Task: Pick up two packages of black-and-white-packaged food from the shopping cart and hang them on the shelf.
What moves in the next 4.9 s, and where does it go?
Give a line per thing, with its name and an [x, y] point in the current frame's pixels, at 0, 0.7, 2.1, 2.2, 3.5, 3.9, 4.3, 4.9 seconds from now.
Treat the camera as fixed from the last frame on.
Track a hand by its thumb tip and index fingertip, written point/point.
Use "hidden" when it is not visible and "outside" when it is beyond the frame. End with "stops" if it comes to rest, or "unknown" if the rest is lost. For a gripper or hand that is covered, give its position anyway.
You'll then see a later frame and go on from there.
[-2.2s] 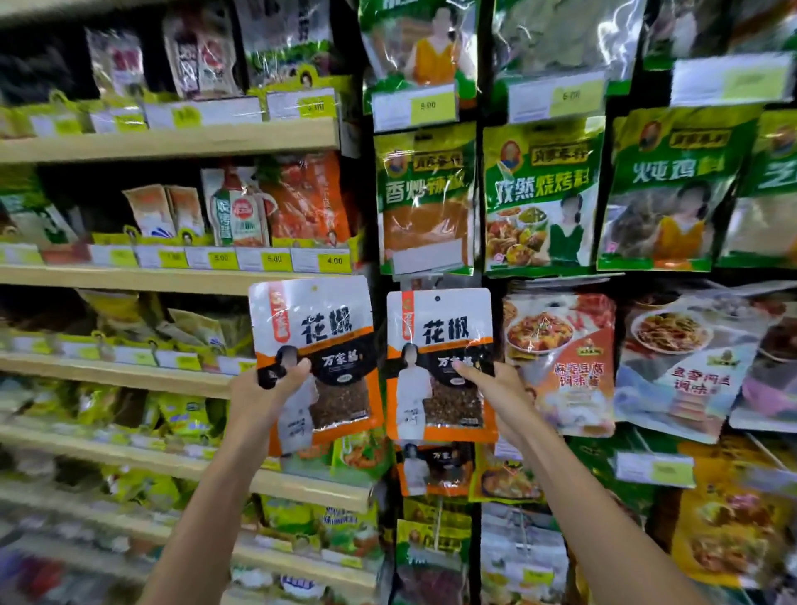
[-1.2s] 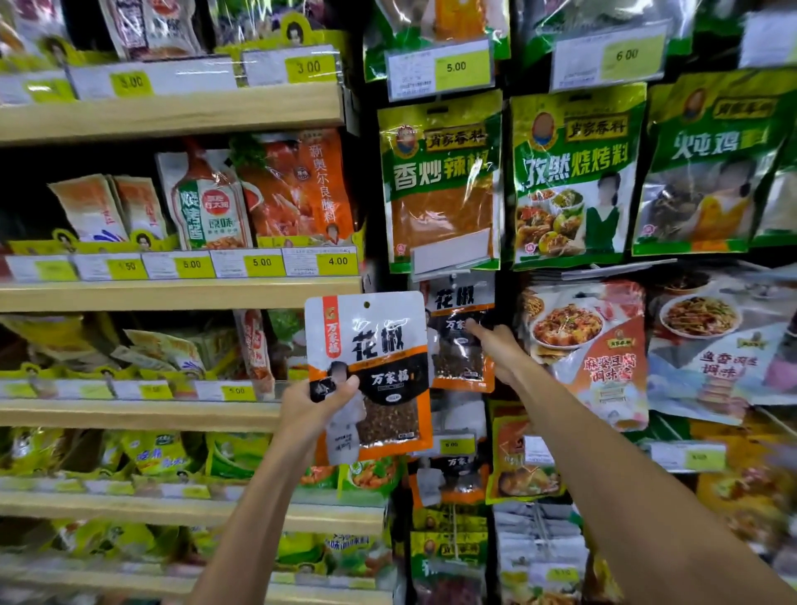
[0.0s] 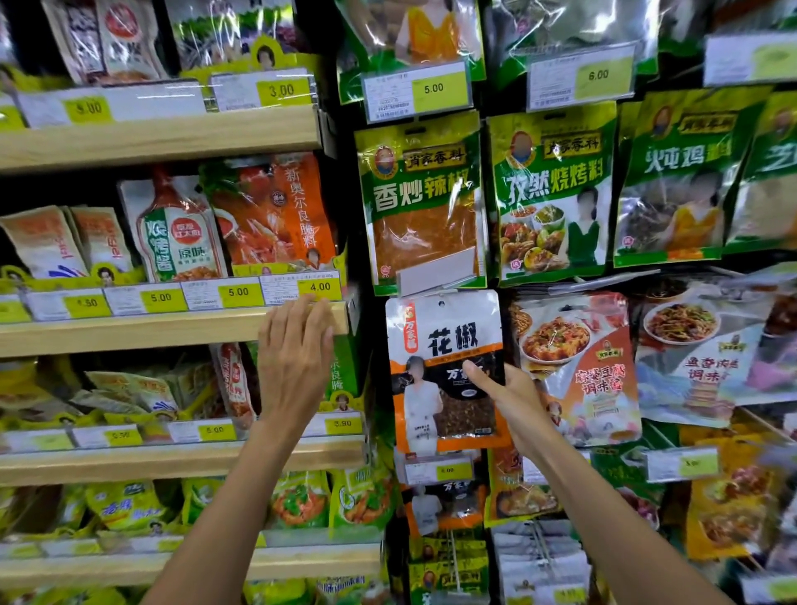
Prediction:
black-and-white peppercorn packet: [448, 371] [442, 357] [541, 372] stops
left hand: [323, 322]/[315, 300] [324, 319]/[317, 299] outside outside outside outside outside outside
right hand: [463, 362]/[460, 362] [452, 345]/[456, 354] outside outside outside outside outside outside

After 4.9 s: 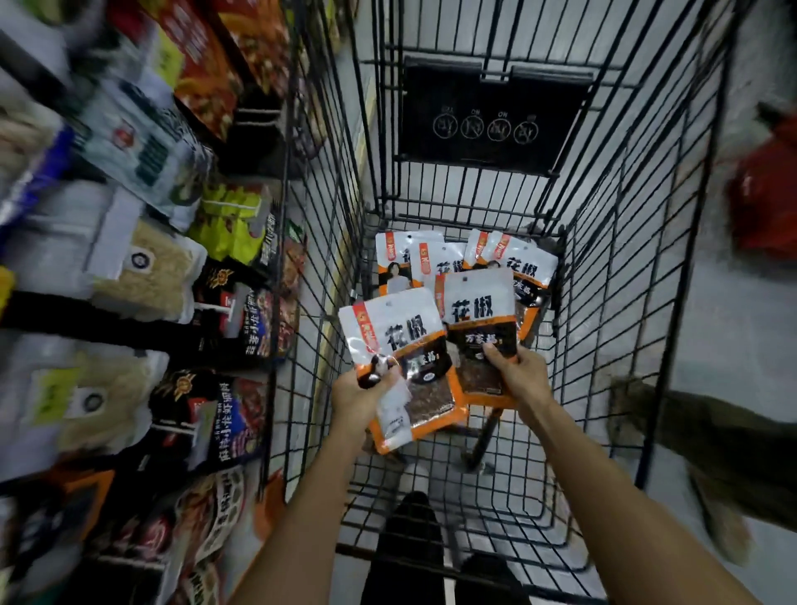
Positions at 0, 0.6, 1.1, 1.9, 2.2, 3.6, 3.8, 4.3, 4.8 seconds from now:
black-and-white peppercorn packet: [479, 337] [245, 541] hidden hidden hidden hidden hidden hidden hidden
right hand: [484, 344]/[487, 357] [329, 516]/[354, 500] unknown

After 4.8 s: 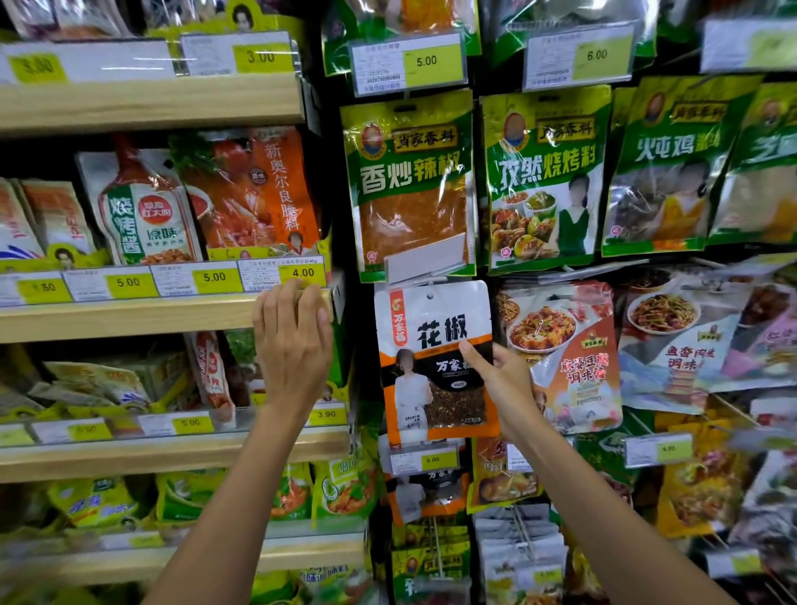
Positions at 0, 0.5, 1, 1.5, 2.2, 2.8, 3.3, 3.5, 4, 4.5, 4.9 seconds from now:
black-and-white peppercorn packet: [438, 363] [429, 349] [428, 336] [430, 325] stops
left hand: [313, 303]/[309, 287] [313, 303]/[308, 287] [314, 308]/[310, 289] [562, 471]/[564, 475] outside outside outside outside outside outside outside
right hand: [461, 341]/[457, 345] [451, 328]/[447, 337] [455, 328]/[476, 326] [711, 528]/[690, 535] outside outside outside outside outside outside outside

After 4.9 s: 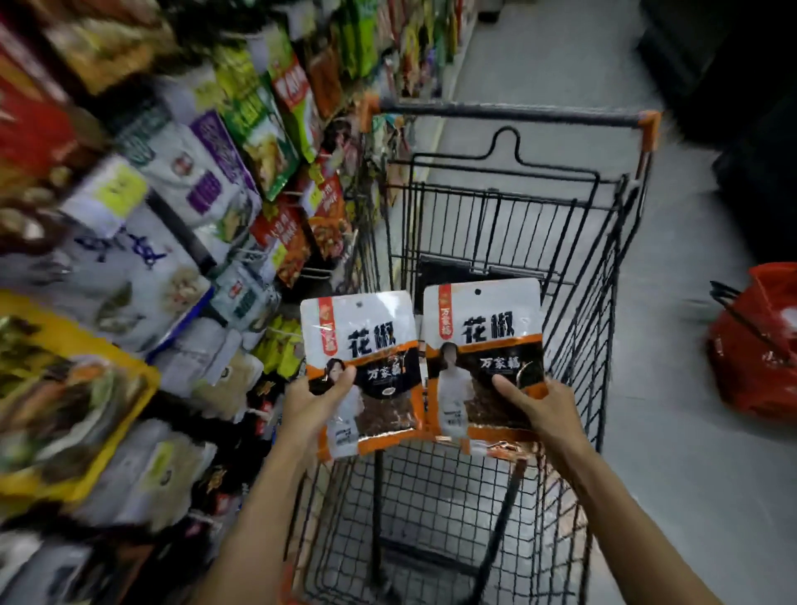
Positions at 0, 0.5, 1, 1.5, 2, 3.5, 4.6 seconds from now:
black-and-white peppercorn packet: [484, 362] [203, 497] hidden hidden hidden hidden hidden
right hand: [494, 378]/[512, 395] [241, 547]/[330, 599] unknown

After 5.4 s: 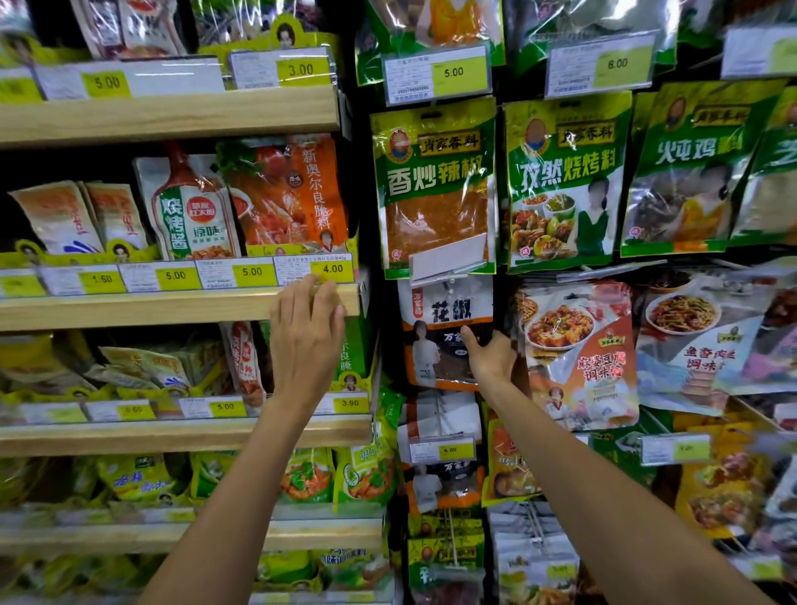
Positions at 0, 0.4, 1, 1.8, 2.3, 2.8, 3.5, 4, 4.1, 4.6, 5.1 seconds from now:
black-and-white peppercorn packet: [448, 333] [445, 317] stops
left hand: [333, 300]/[327, 284] [399, 346]/[395, 325] outside outside outside outside outside outside outside outside outside/[719, 351]
right hand: [465, 325]/[486, 333] [521, 379]/[516, 374] outside outside outside outside outside outside outside outside outside

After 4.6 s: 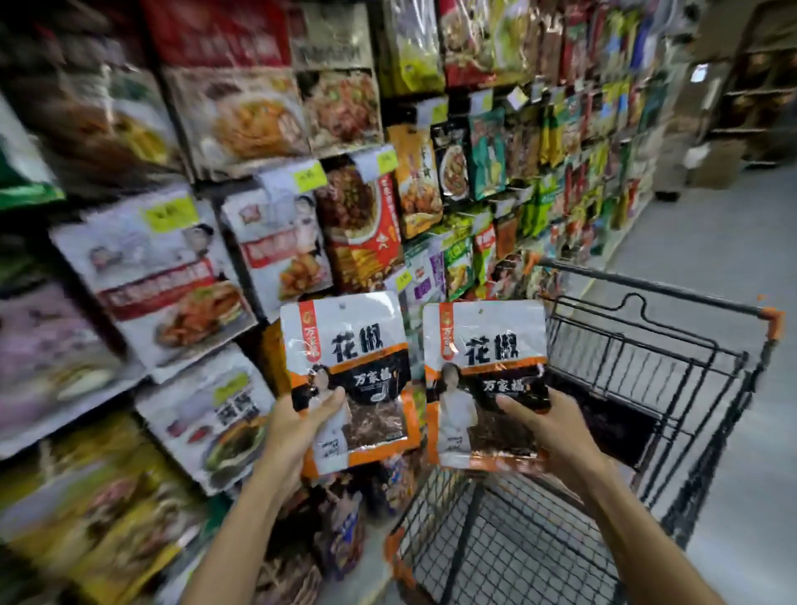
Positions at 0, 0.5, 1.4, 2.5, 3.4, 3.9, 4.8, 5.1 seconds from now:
black-and-white peppercorn packet: [487, 385] outside hidden hidden hidden hidden hidden hidden
black-and-white peppercorn packet: [351, 382] outside hidden hidden hidden hidden hidden hidden
left hand: [345, 388]/[327, 363] outside unknown
right hand: [495, 400]/[503, 403] outside/[16, 510] unknown

